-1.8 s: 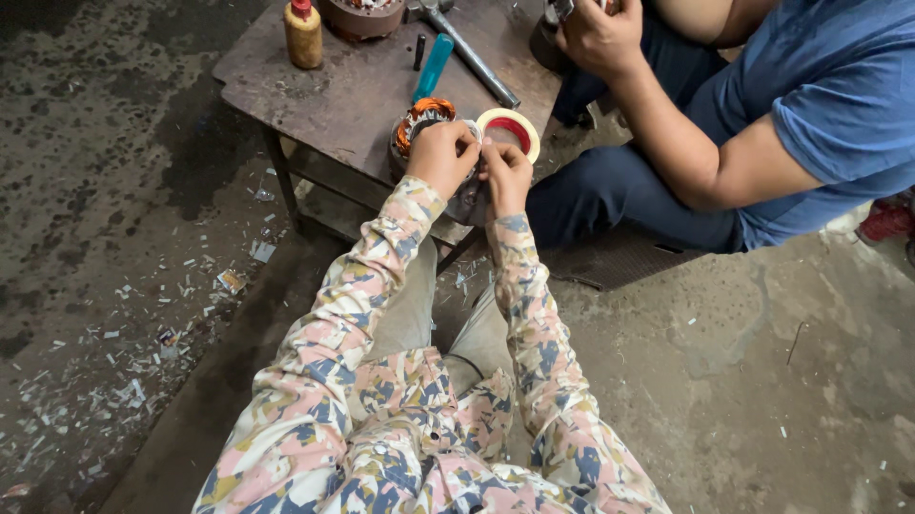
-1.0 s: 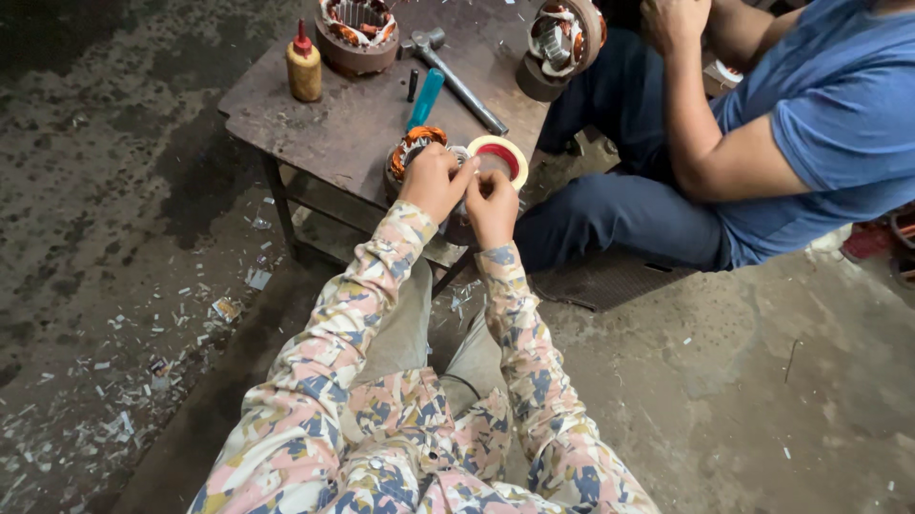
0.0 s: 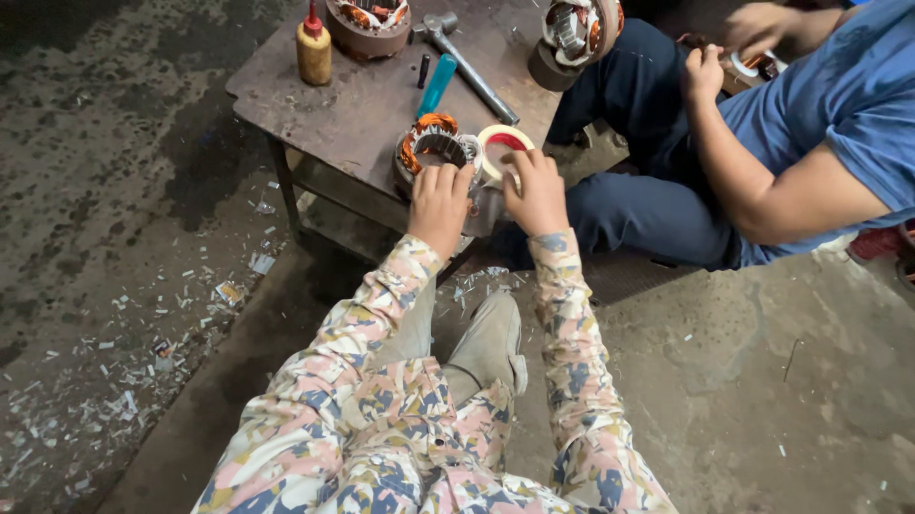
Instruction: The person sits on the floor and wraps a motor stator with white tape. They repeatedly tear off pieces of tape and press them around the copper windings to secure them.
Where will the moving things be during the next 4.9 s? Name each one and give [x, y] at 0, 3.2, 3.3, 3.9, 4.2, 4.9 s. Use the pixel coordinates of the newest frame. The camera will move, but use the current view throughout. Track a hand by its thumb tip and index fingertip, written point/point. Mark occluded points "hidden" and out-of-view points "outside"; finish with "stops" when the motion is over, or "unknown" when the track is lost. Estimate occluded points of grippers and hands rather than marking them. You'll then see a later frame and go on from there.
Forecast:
white tape roll with red core: [505, 153] [738, 384] [699, 263] [521, 159] [515, 168] [522, 173]
strip of white tape: hidden hidden hidden [310, 267] [398, 205] [461, 136]
right hand: [509, 179]/[507, 160] [804, 458]/[767, 424] [741, 317]/[727, 326] [515, 178]/[526, 168] [506, 184]/[509, 171] [482, 137]/[462, 123]

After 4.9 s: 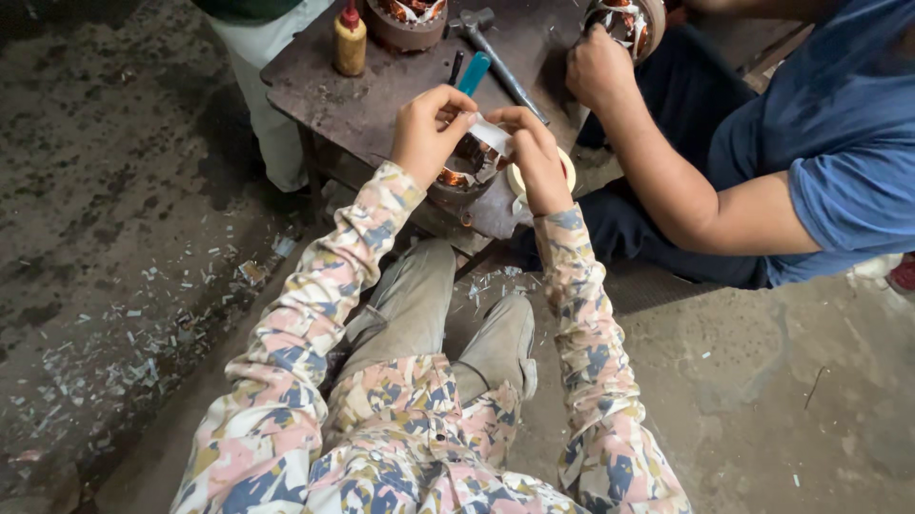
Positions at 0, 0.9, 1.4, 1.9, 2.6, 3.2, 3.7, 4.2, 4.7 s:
strip of white tape: [489, 134] [478, 125] [472, 128] [472, 128] [473, 128] [472, 124] hidden hidden hidden
left hand: [472, 115]/[471, 108] [464, 114]/[463, 106] [467, 121]/[463, 109] [466, 122]/[462, 113] [470, 125]/[460, 112] [467, 126]/[465, 107] [477, 121]/[478, 117] [478, 130]/[478, 128] [458, 127]/[455, 112]
right hand: [510, 136]/[491, 121] [489, 130]/[504, 134] [484, 131]/[494, 132] [482, 132]/[494, 132] [480, 131]/[494, 132] [480, 137]/[496, 132] [482, 133]/[490, 131] [484, 139]/[492, 122] [473, 121]/[481, 116]

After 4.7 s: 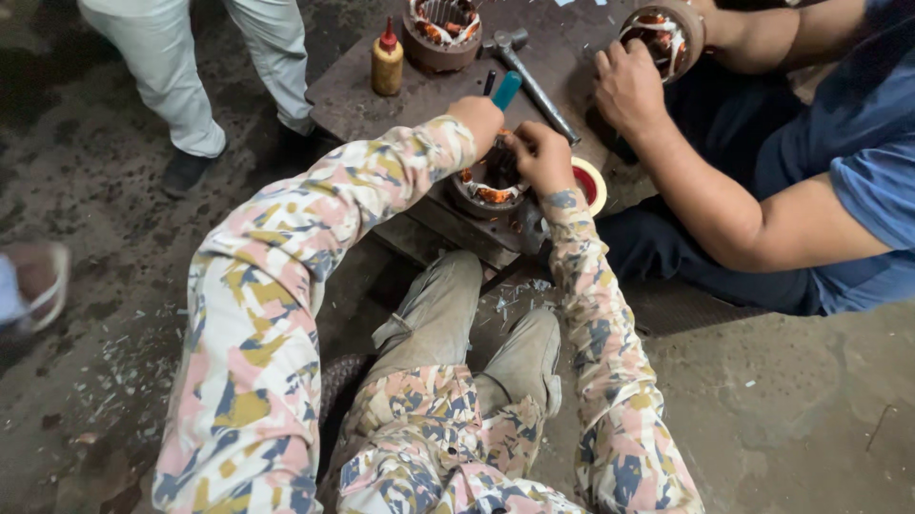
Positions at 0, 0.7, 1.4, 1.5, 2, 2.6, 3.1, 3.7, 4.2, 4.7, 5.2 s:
left hand: [491, 142]/[489, 128] [503, 147]/[507, 136] [511, 141]/[516, 131] [507, 131]/[520, 126] [486, 134]/[490, 130] [500, 134]/[499, 131] [510, 160]/[513, 155] [504, 133]/[502, 134] [495, 127]/[487, 119] [498, 131]/[499, 130] [506, 131]/[503, 134]
right hand: [506, 137]/[514, 132] [506, 157]/[516, 154] [513, 130]/[513, 148] [513, 127]/[513, 145] [518, 147]/[529, 149] [519, 150]/[529, 156] [518, 158]/[523, 157] [507, 152]/[519, 148] [514, 146]/[526, 151] [512, 138]/[517, 139] [515, 139]/[523, 147]

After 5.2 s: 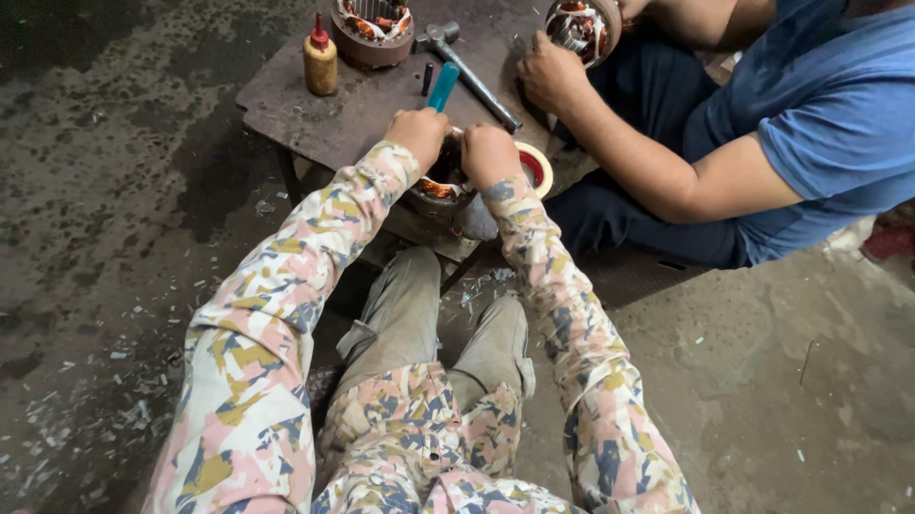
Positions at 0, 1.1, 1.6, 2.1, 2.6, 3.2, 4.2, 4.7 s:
left hand: [448, 126]/[445, 129] [440, 119]/[443, 122] [449, 128]/[444, 125] [444, 122]/[442, 126] [450, 140]/[449, 139] [412, 116]/[402, 96] [470, 156]/[479, 146] [467, 170]/[470, 166]
right hand: [458, 132]/[467, 140] [457, 143]/[458, 138] [452, 137]/[449, 123] [453, 131]/[464, 138] [457, 148]/[453, 138] [468, 136]/[463, 148] [485, 185]/[495, 190] [522, 214]/[535, 197]

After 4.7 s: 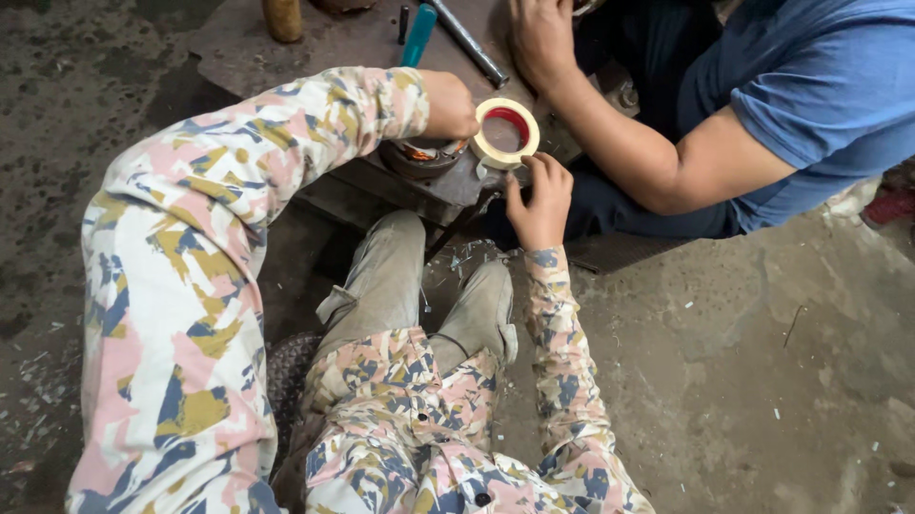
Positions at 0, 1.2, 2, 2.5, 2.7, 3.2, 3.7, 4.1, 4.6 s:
white tape roll with red core: [503, 131] [478, 264] outside [861, 513] [709, 443] [536, 114] [515, 124] stops
strip of white tape: hidden hidden hidden hidden hidden [454, 390] [459, 181] [457, 140] [445, 101]
left hand: [453, 128]/[456, 123] [444, 220]/[450, 203] outside unknown
right hand: [510, 176]/[524, 158] [475, 299]/[491, 275] outside outside outside/[777, 508] [520, 111]/[542, 128] [482, 167]/[471, 152] [462, 145]/[473, 135] [458, 105]/[470, 101]

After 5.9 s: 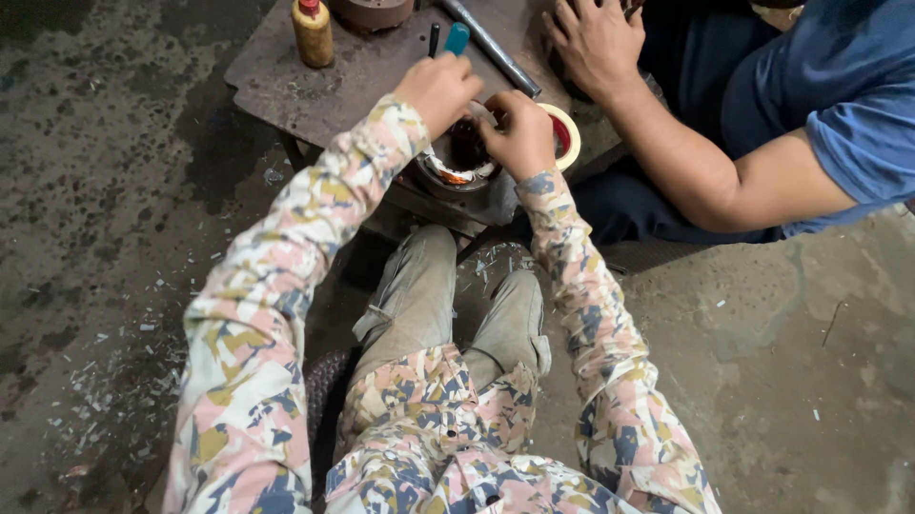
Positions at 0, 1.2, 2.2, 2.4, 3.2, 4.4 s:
left hand: [466, 106]/[469, 91] [470, 117]/[467, 103] [482, 101]/[489, 101] [479, 103]/[481, 101] [442, 87]/[445, 89] [441, 106]/[444, 104]
right hand: [478, 119]/[490, 106] [468, 121]/[479, 115] [482, 97]/[475, 84] [490, 97]/[494, 91] [478, 107]/[485, 108] [476, 114]/[466, 96]

